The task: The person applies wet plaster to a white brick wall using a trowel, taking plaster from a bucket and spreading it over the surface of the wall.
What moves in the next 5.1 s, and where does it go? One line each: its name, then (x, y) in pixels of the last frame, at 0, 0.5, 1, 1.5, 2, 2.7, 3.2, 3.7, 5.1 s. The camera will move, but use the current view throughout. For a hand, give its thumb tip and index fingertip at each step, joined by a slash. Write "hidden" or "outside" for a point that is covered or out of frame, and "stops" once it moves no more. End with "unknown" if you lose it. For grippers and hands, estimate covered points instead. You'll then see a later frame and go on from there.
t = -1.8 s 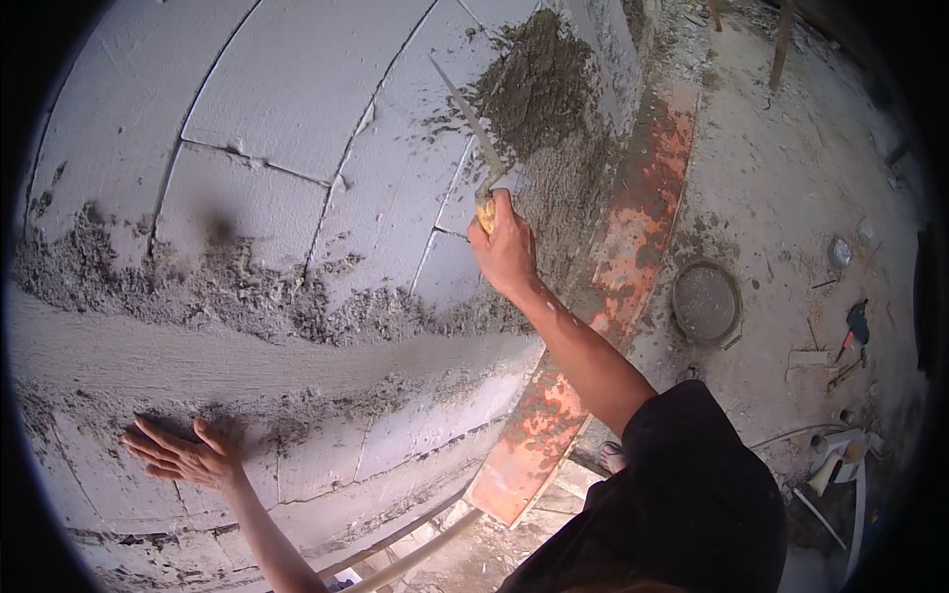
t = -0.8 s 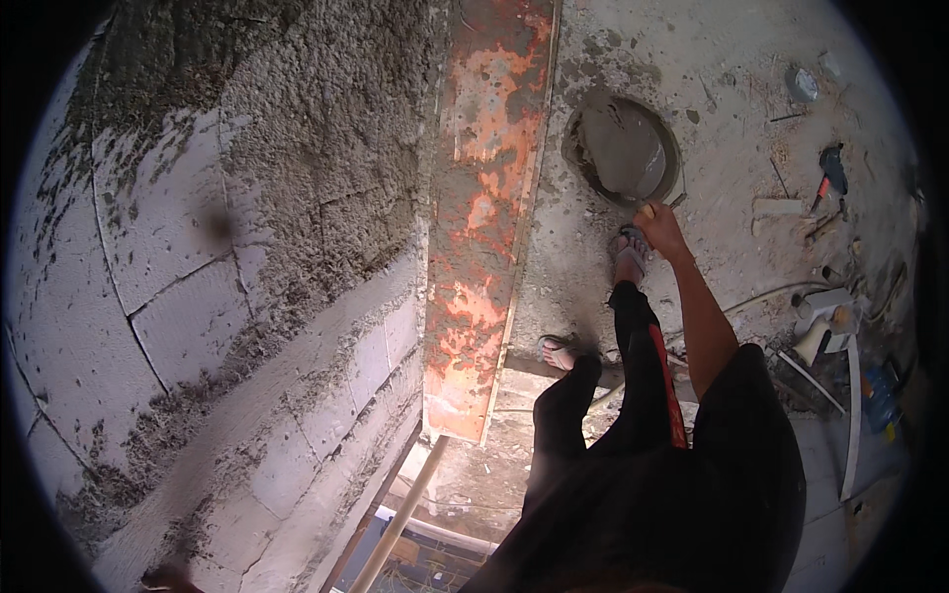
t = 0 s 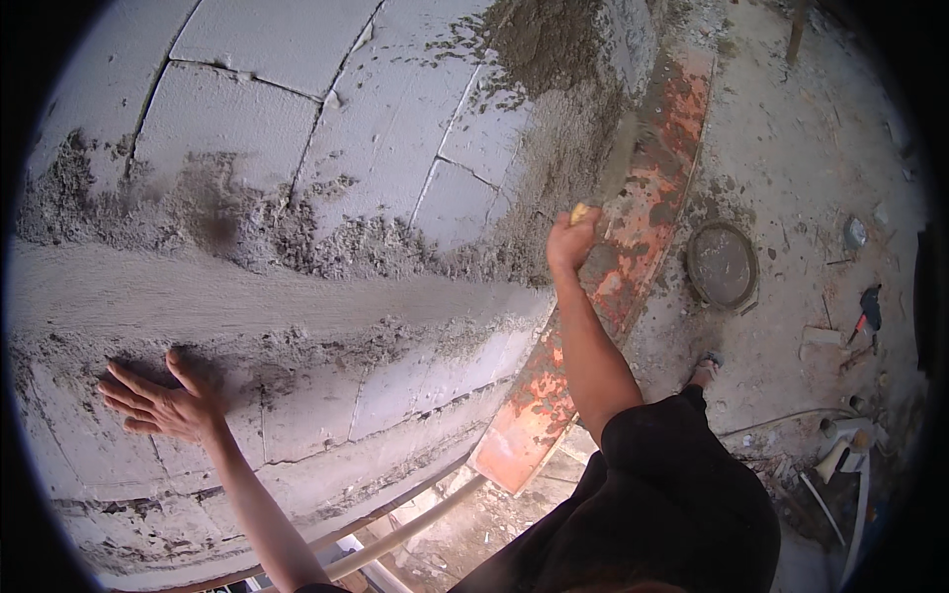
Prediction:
trowel with pale wooden handle: (608, 178) (723, 280) (711, 280) (756, 263) (562, 248) (729, 267) (721, 276) (793, 280) (705, 283)
right hand: (565, 212)/(585, 211) (736, 303)/(743, 301) (708, 307)/(711, 314) (735, 301)/(732, 299) (519, 301)/(532, 296) (731, 280)/(737, 283) (722, 309)/(722, 312) (734, 292)/(738, 289) (708, 295)/(713, 299)

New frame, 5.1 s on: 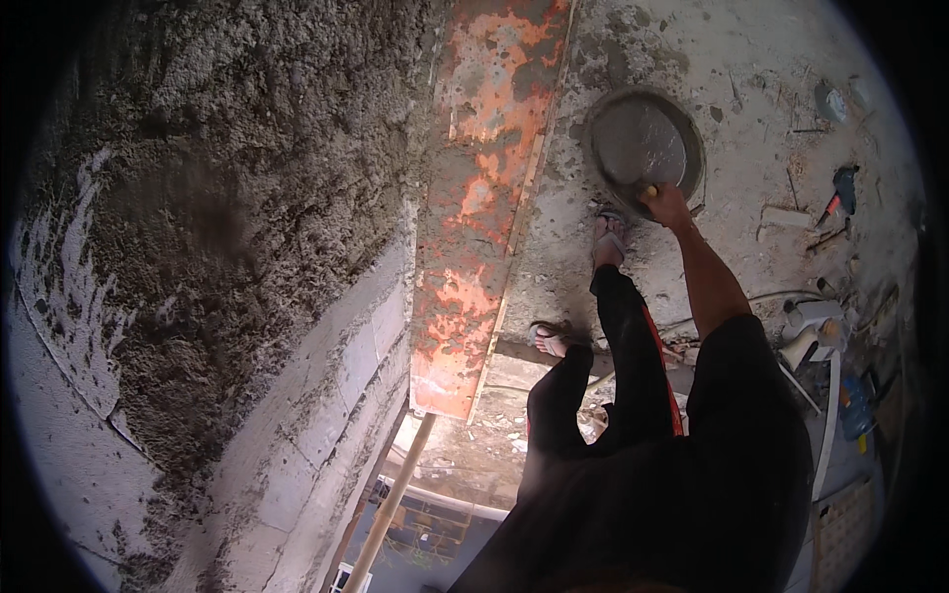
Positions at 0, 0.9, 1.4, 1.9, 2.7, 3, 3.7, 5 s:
trowel with pale wooden handle: (641, 169) (871, 425) (521, 317) (672, 165) (909, 390) hidden (706, 173) hidden
right hand: (647, 189)/(654, 193) (793, 374)/(788, 365) (529, 371)/(544, 352) (662, 182)/(670, 186) (827, 435)/(836, 396) unknown

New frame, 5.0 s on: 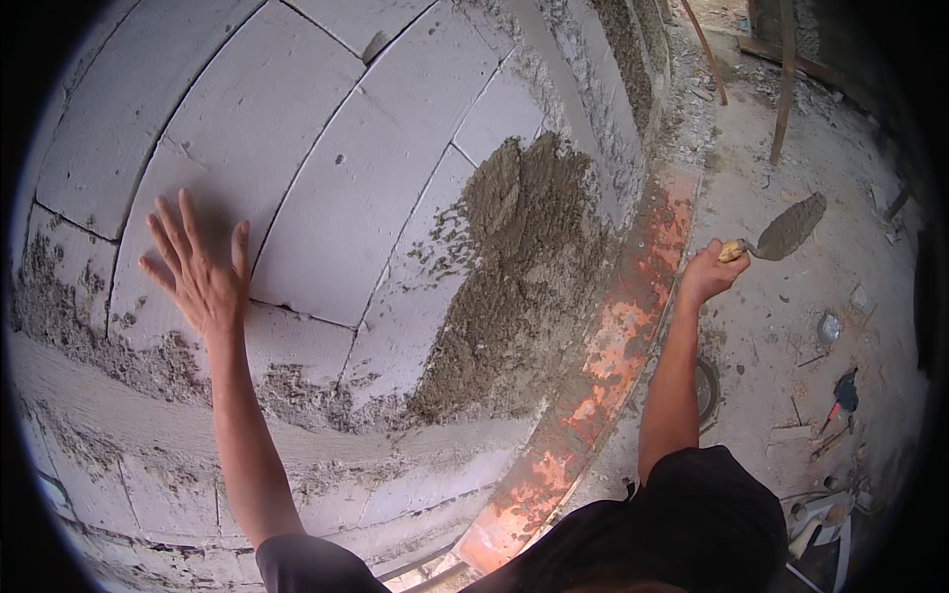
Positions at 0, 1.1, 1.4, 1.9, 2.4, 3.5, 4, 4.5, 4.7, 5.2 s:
trowel with pale wooden handle: (771, 242) (509, 172) (505, 141) (715, 206) (596, 164) (668, 151) (602, 224) (730, 435) (717, 389) (699, 390)
right hand: (712, 242)/(725, 245) (473, 178)/(477, 185) (503, 157)/(496, 157) (659, 193)/(677, 198) (579, 165)/(581, 166) (644, 179)/(643, 172) (574, 283)/(591, 264) (732, 454)/(738, 450) (724, 401)/(727, 400) (703, 409)/(707, 407)

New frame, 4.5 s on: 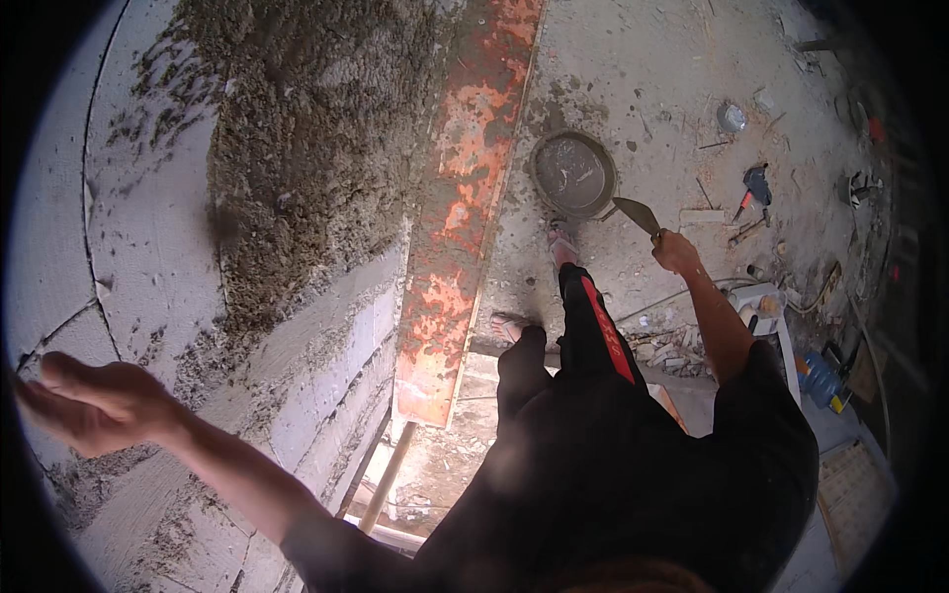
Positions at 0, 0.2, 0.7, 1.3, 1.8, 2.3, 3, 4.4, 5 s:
trowel with pale wooden handle: (647, 224) (613, 169) (589, 171) (601, 154) (579, 179) (574, 199) (632, 186) (570, 186) (578, 188)
left hand: (172, 266)/(92, 243) (561, 279)/(535, 254) (611, 299)/(602, 289) (614, 296)/(607, 290) (615, 291)/(608, 284) (609, 297)/(604, 288) (500, 368)/(486, 355) (619, 322)/(601, 297) (607, 341)/(598, 316)
right hand: (656, 247)/(660, 242) (626, 183)/(629, 182) (599, 193)/(604, 189) (614, 171)/(616, 167) (600, 185)/(602, 180) (580, 219)/(586, 217) (616, 240)/(613, 237) (583, 200)/(588, 199) (579, 219)/(585, 227)

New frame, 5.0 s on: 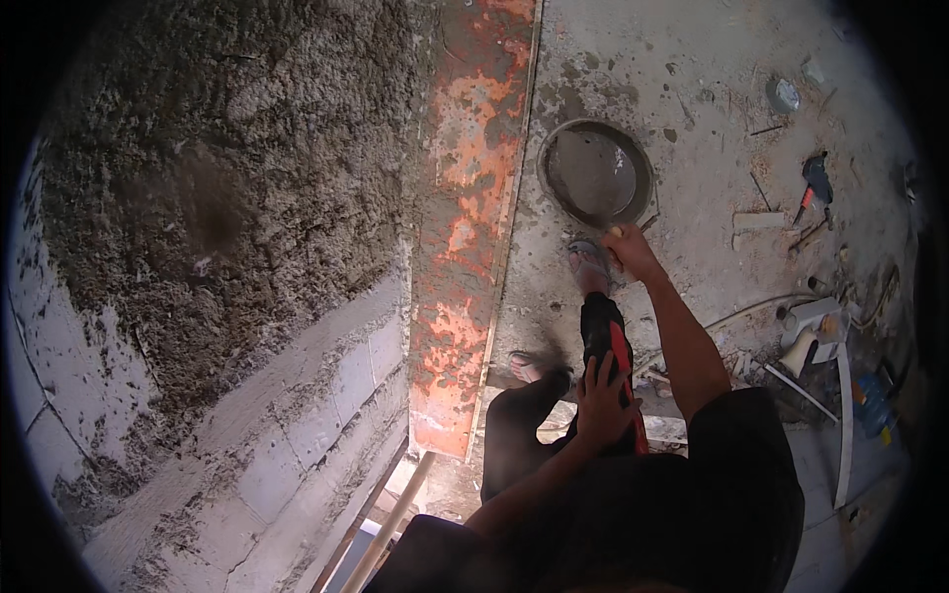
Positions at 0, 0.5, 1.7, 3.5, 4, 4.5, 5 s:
trowel with pale wooden handle: (601, 196) (790, 506) (641, 174) hidden hidden (640, 178) (597, 201)
left hand: (636, 399)/(626, 367) (452, 491)/(434, 475) (627, 388)/(606, 360) (434, 499)/(426, 495) (479, 475)/(472, 472) (568, 403)/(545, 381) (647, 353)/(633, 325)
right hand: (604, 238)/(612, 248) (617, 479)/(617, 472) (667, 198)/(671, 196) unknown

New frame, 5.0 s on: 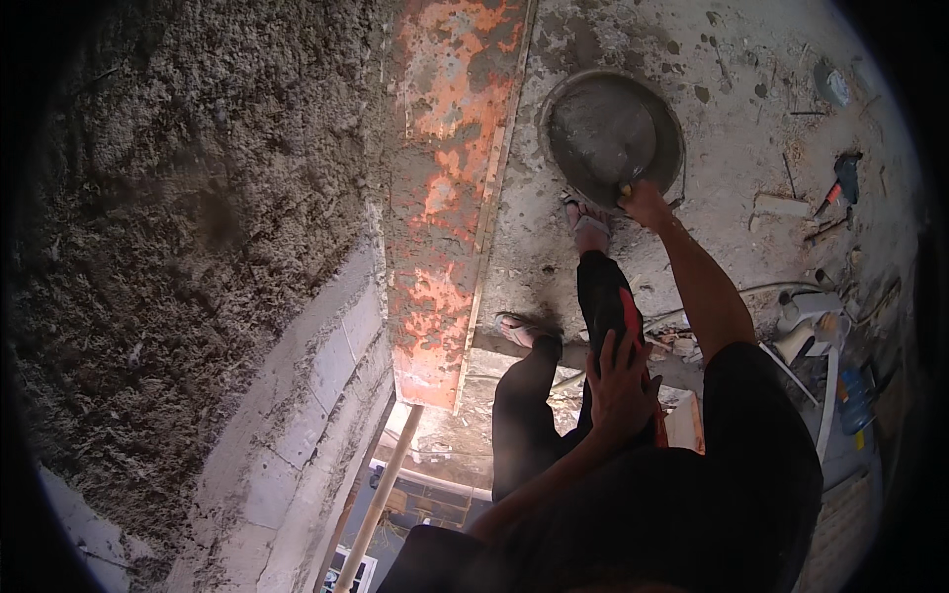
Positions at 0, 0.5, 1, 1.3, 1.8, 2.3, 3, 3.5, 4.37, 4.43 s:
trowel with pale wooden handle: (617, 160) (641, 184) hidden hidden (526, 383) (700, 174) (657, 125) (680, 131) (593, 179) (610, 191)
left hand: (657, 379)/(647, 344) (616, 399)/(607, 364) (441, 457)/(428, 449) (447, 451)/(443, 441) (461, 435)/(450, 421) (561, 375)/(510, 359) (572, 363)/(542, 349) (566, 358)/(542, 348) stops
right hand: (625, 193)/(630, 184) (643, 244)/(648, 248) unknown

